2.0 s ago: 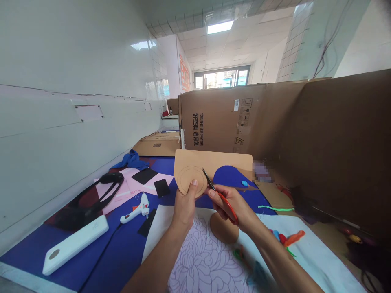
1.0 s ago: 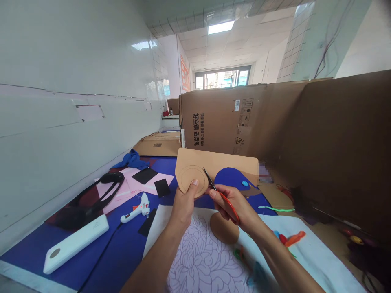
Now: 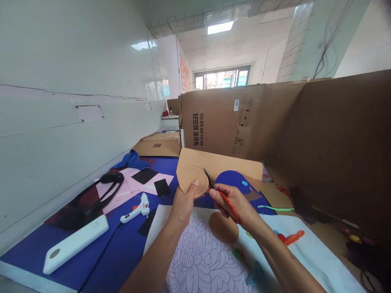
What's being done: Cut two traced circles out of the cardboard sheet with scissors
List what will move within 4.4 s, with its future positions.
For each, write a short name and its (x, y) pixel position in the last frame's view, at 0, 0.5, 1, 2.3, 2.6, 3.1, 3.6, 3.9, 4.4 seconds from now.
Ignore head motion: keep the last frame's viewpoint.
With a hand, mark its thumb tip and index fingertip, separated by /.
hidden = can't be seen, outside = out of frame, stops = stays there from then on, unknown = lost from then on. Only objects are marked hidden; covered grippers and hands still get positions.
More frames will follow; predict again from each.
red-handled scissors: (220, 195) (220, 195) (219, 194) (211, 197) (212, 196) stops
tan cardboard sheet with traced circles: (213, 166) (212, 166) (212, 166) (208, 169) stops
right hand: (205, 191)/(217, 201) (206, 191)/(217, 203) (204, 191)/(216, 202) (201, 190)/(202, 201) (200, 193)/(199, 202) (203, 192)/(201, 202) stops

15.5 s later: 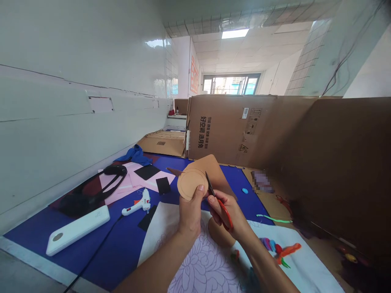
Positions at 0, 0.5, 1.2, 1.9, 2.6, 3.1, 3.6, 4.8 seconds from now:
right hand: (207, 196)/(205, 203) (208, 193)/(206, 209) (204, 196)/(199, 203) (202, 199)/(198, 202) (202, 199)/(200, 204) (203, 199)/(202, 204) (204, 199)/(205, 205) (206, 198)/(201, 200)

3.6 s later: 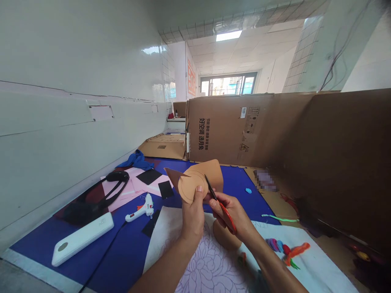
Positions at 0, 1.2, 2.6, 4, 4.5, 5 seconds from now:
left hand: (200, 184)/(193, 176) (201, 184)/(193, 176) (203, 184)/(194, 175) (203, 185)/(201, 179) (203, 186)/(201, 180) (202, 185)/(194, 178)

